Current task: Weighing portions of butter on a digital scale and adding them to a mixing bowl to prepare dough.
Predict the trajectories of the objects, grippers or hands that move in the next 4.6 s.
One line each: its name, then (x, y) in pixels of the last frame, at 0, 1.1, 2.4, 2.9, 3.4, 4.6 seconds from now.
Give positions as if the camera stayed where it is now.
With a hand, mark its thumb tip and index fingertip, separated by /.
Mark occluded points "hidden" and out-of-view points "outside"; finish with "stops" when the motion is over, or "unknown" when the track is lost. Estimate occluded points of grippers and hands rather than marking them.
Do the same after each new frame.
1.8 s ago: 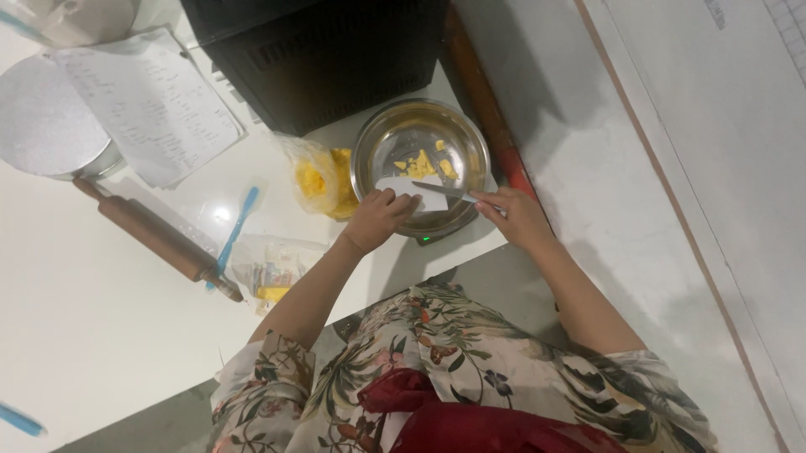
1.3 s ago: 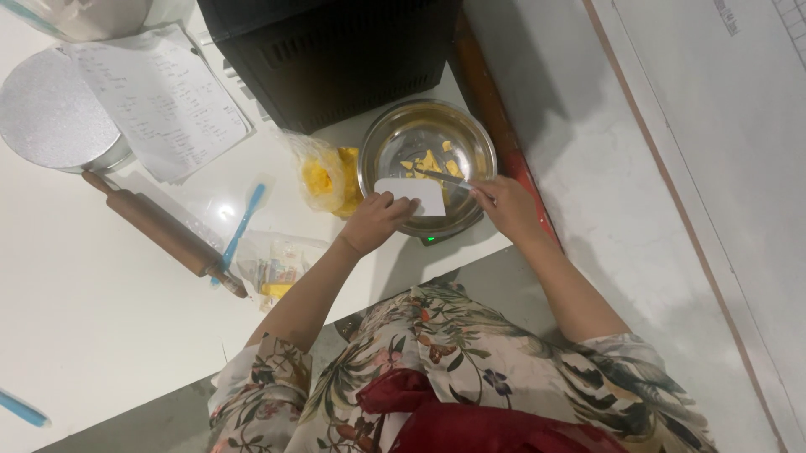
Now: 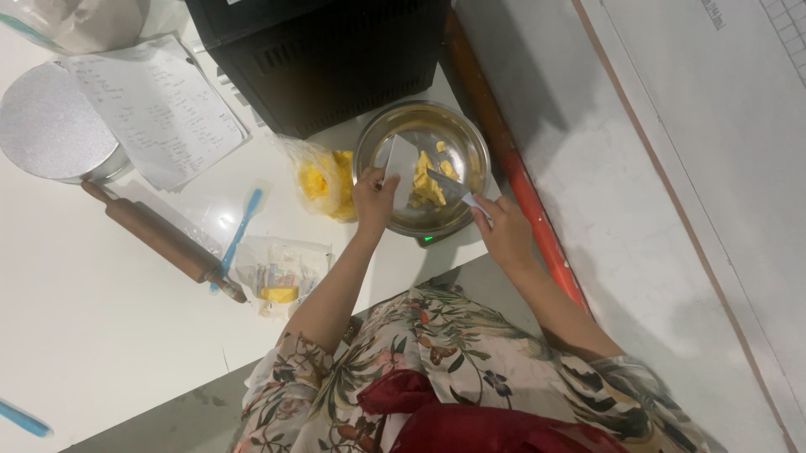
small knife with pale blue handle: (458, 193) (493, 196) (361, 250) (302, 279) (296, 289) (299, 289)
white plastic dough scraper: (399, 169) (236, 198) (216, 225) stops
left hand: (397, 177)/(393, 171) (230, 208)/(225, 204) (239, 253)/(227, 239) (275, 327)/(257, 316) (304, 301)/(251, 303) (315, 290)/(256, 301)
right hand: (472, 211)/(474, 198) (498, 207)/(498, 204) (387, 266)/(391, 260) (329, 288)/(336, 283) (322, 297)/(330, 293) (325, 300)/(334, 295)

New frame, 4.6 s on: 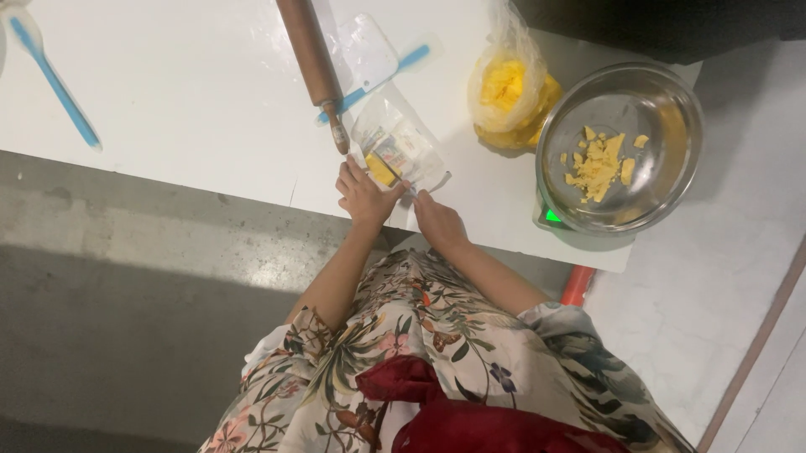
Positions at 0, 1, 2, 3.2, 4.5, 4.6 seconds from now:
small knife with pale blue handle: (397, 176) (415, 169) (642, 211) (644, 201) (668, 223) (675, 221)
thin slice of butter: hidden (405, 151) (651, 181) (630, 163) hidden hidden
left hand: (408, 186)/(348, 157) (402, 188)/(344, 158) (403, 157)/(408, 152) (621, 170)/(637, 159) (606, 147)/(626, 138) (608, 150)/(624, 141)
right hand: (415, 203)/(424, 203) (432, 197)/(441, 194) (632, 235)/(646, 230) (643, 230)/(662, 225) (672, 247)/(674, 243) (675, 247)/(678, 243)

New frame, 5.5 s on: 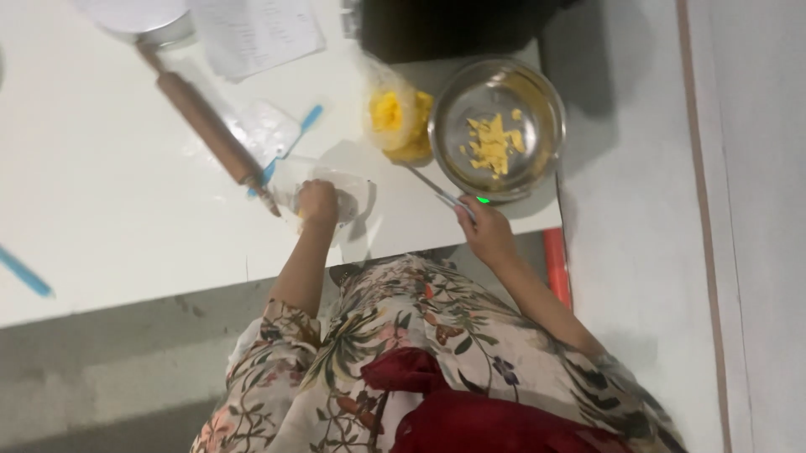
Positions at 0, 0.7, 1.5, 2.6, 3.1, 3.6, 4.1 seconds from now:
small knife with pale blue handle: (441, 193) (497, 196) (580, 146) (568, 145) (350, 194) (238, 220) (205, 185)
steel bowl with butter pieces: (496, 128) (496, 128) (496, 128) (483, 135) (241, 225) (162, 257) (138, 222)
left hand: (327, 195)/(325, 194) (330, 196)/(330, 196) (471, 140)/(485, 105) (438, 169)/(439, 160) (235, 284)/(250, 274) (176, 304)/(181, 293) (126, 278)/(141, 273)
right hand: (458, 208)/(461, 200) (495, 203)/(497, 196) (587, 164)/(582, 161) (575, 166)/(572, 161) (388, 218)/(383, 207) (255, 229)/(257, 221) (229, 204)/(232, 189)

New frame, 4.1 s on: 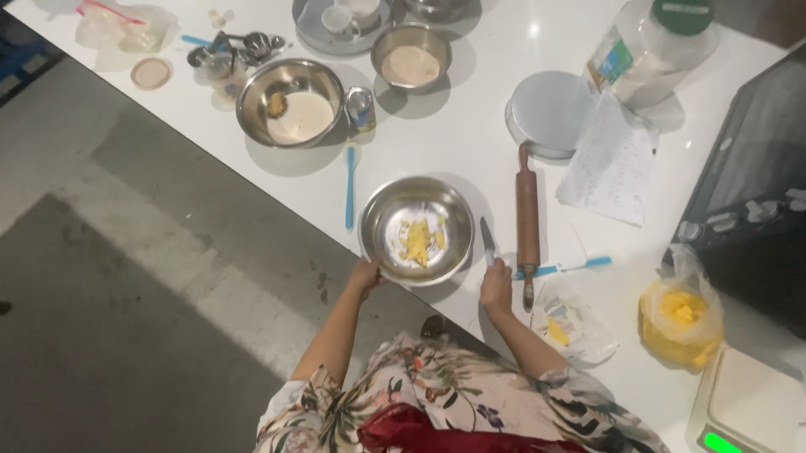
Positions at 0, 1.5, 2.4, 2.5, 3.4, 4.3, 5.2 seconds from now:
small knife with pale blue handle: (489, 245) (476, 260) stops
steel bowl with butter pieces: (417, 230) (407, 217) stops
blue silicone spatula: (350, 185) (350, 185) (350, 185) (350, 185) (350, 185) (350, 185) (293, 102)
left hand: (380, 256)/(383, 260) (429, 249)/(433, 222) (435, 256)/(430, 230) (436, 258)/(430, 232) (286, 254)/(270, 232) (213, 188)/(201, 176) (252, 132)/(253, 129)
right hand: (490, 268)/(496, 260) outside outside/(730, 452) outside/(724, 452) (492, 278)/(495, 265) (341, 180)/(345, 183) (306, 131)/(311, 129)

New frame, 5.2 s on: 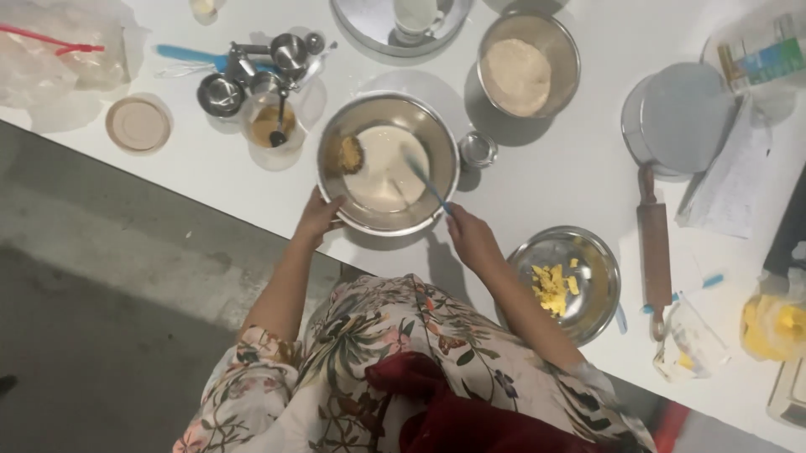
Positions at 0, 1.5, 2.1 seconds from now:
blue silicone spatula: (429, 185) (386, 205) (387, 194)
left hand: (342, 198)/(328, 182) (342, 185)/(339, 163) (341, 182)/(342, 170)
right hand: (453, 220)/(450, 210) (415, 240)/(405, 214) (398, 224)/(397, 205)

